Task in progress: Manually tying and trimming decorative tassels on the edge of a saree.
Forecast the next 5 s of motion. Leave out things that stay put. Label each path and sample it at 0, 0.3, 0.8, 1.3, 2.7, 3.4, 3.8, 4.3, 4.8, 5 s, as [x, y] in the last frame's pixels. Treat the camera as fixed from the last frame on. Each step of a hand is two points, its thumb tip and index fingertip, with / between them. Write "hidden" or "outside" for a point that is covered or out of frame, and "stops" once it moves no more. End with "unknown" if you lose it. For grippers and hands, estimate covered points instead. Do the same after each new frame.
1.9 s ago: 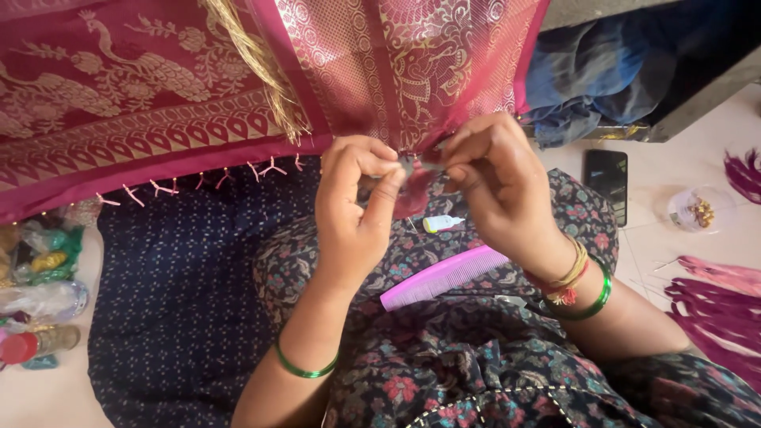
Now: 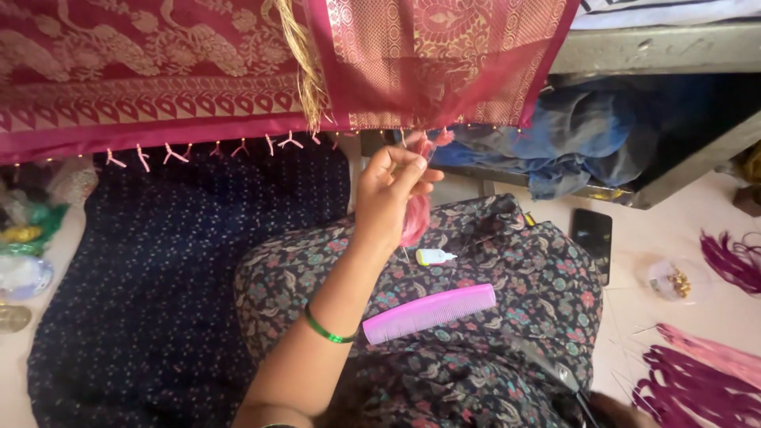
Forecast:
large black-handled scissors: hidden [546, 287] [492, 234] [531, 249] [491, 175] [456, 159] [456, 162] [470, 327] stops
pink thread bundle with needle: [415, 214] [406, 219] [399, 216] [408, 213] [400, 208] [392, 210] [387, 215] [378, 207] [357, 202] [322, 203]
red saree with gold pattern: [398, 65] [381, 79] [367, 77] [390, 69] [377, 67] [362, 69] [349, 88] stops
left hand: [419, 161]/[417, 163] [402, 160]/[397, 163] [392, 167]/[387, 173] [417, 137]/[423, 134] [410, 152]/[419, 150] [407, 156]/[416, 150] [401, 154]/[408, 152] [365, 164]/[374, 165] [328, 159]/[339, 155] [269, 155]/[282, 148]

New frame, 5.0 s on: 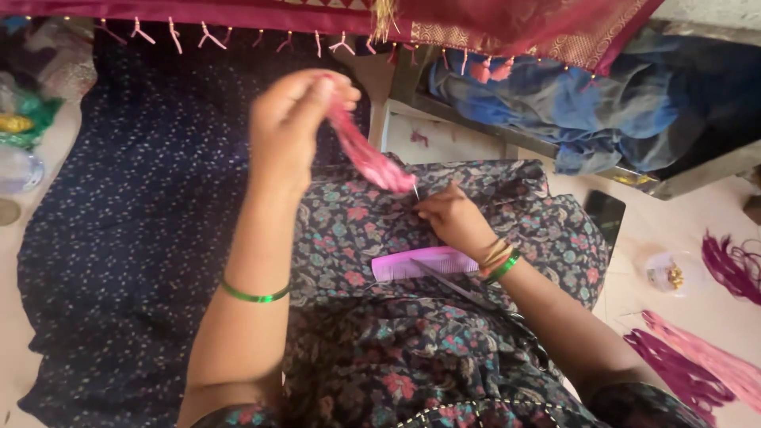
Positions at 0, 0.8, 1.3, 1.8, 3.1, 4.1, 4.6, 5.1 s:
pink thread bundle with needle: [363, 152] [475, 173] [649, 188] [578, 222] [596, 253] [590, 258] [529, 207] [525, 193]
red saree with gold pattern: [458, 26] [458, 26] [458, 26] [458, 26] [524, 7] outside [518, 28] [530, 39]
left hand: [324, 84]/[338, 79] [484, 171]/[490, 131] [415, 156]/[415, 157] [539, 264]/[550, 227] [501, 110]/[517, 115] [491, 119]/[488, 111] [476, 149]/[479, 146] [486, 175]/[489, 168]
right hand: [425, 215]/[419, 209] [489, 170]/[483, 157] [710, 160]/[700, 164] [642, 190]/[628, 193] [672, 212]/[662, 210] [626, 207]/[624, 201] [527, 182]/[525, 164] [535, 172]/[523, 150]

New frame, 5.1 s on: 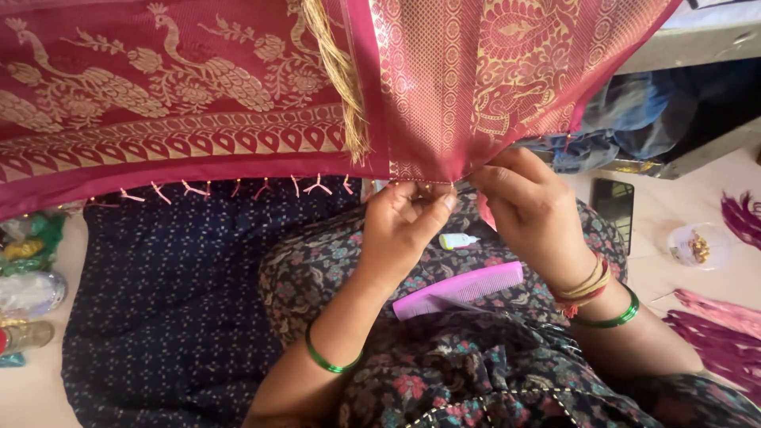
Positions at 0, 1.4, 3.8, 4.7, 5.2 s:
pink thread bundle with needle: [485, 212] [470, 218] [578, 98] [585, 190] [424, 226]
red saree with gold pattern: [440, 89] [445, 91] [430, 88] [429, 87] [396, 105]
left hand: [448, 200]/[450, 192] [450, 208]/[452, 203] [449, 188]/[452, 224] [430, 191]/[440, 185] [421, 161]/[435, 161]
right hand: [490, 190]/[472, 174] [473, 200]/[466, 187] unknown

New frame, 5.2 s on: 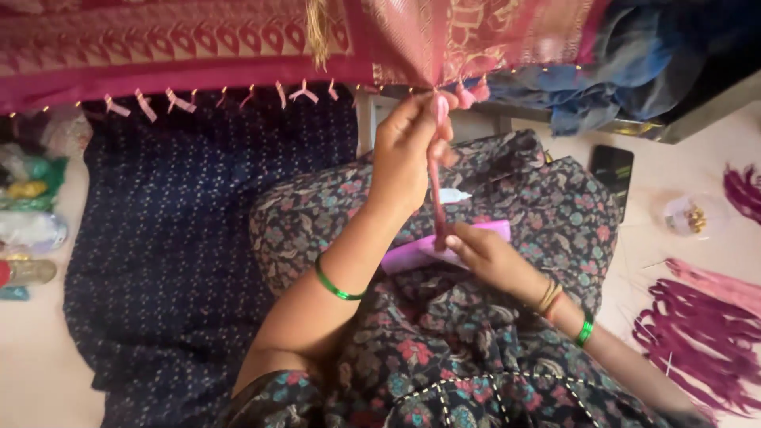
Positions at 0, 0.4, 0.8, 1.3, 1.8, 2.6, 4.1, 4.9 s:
pink plastic comb: [438, 246] [438, 246] [438, 246] [446, 255] [565, 121] [570, 114] [617, 179] [591, 162]
pink thread bundle with needle: [436, 178] [491, 58] [431, 162] [435, 148] [435, 158] [442, 130] [458, 149] [453, 162]
red saree with gold pattern: [416, 43] [426, 50] [432, 63] [434, 56] [438, 49] [434, 37] [440, 47] [441, 47]
left hand: [440, 105]/[455, 106] [440, 123]/[451, 120] [449, 101]/[461, 115] [455, 98]/[461, 109] [452, 103]/[461, 115] [448, 100]/[460, 116] [460, 126]/[474, 130] [458, 129]/[470, 138]
right hand: [454, 240]/[448, 244] [450, 101]/[438, 112] [465, 118]/[446, 131] [449, 255]/[444, 240] [523, 142]/[504, 130] [508, 131]/[502, 133] [595, 177]/[610, 161] [560, 154]/[578, 145]

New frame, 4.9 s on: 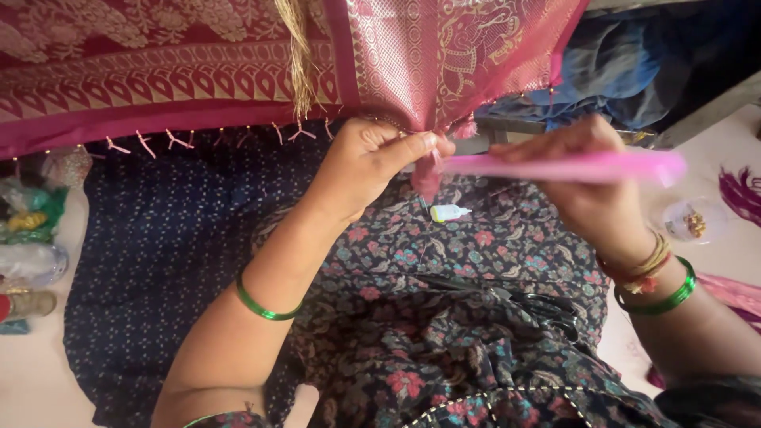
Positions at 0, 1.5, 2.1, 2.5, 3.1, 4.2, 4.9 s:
pink plastic comb: [559, 166] [422, 234] [422, 234] [422, 234] [416, 247] [512, 120] [440, 272]
pink thread bundle with needle: [427, 174] [412, 169] [427, 147] [414, 161] [405, 162] [401, 166] [413, 162]
red saree with gold pattern: [404, 62] [413, 33] [410, 37] [395, 50] [398, 54] [390, 43] [399, 39]
left hand: [428, 141]/[443, 149] [416, 147]/[402, 139] [428, 153]/[421, 147] [420, 125]/[429, 138] [416, 120]/[425, 138] [418, 116]/[420, 134] [425, 134]/[431, 147]
right hand: [534, 160]/[551, 149] [433, 135]/[419, 148] [436, 121]/[428, 142] [439, 159]/[432, 155] [439, 246]/[422, 232] [480, 152]/[448, 138] [449, 281]/[417, 273]

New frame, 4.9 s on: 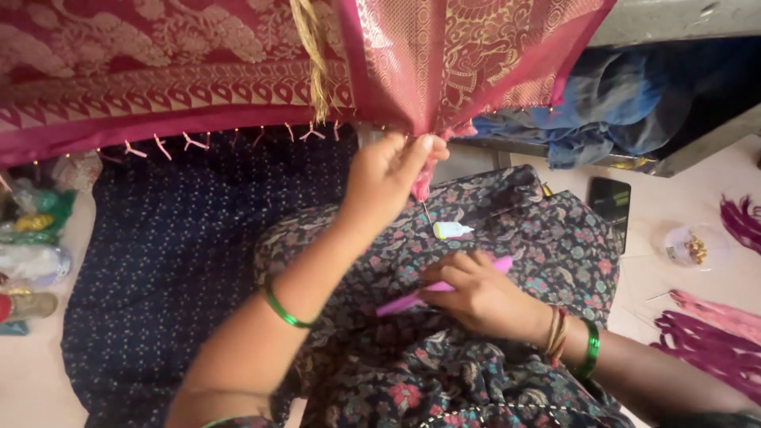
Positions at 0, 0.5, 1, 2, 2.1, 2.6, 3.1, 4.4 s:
pink plastic comb: [445, 287] [439, 248] stops
pink thread bundle with needle: [423, 178] [430, 176] [427, 195] [422, 183] [422, 184] [423, 187] [425, 188] [426, 172]
red saree with gold pattern: [416, 62] [411, 56] [418, 58] [323, 71] [323, 72] [322, 70] [321, 69] [420, 63]
left hand: [436, 152]/[442, 165] [427, 183]/[435, 173] [439, 162]/[449, 155] [434, 143]/[439, 151] [435, 141]/[440, 149] [433, 140]/[439, 149] [435, 142]/[441, 152] [441, 149]/[447, 148]
right hand: [453, 296]/[422, 287] [430, 149]/[423, 165] [454, 170]/[439, 175] [324, 25]/[316, 14] [330, 22]/[322, 17] [312, 24]/[323, 14] outside/[341, 14] [458, 168]/[465, 167]

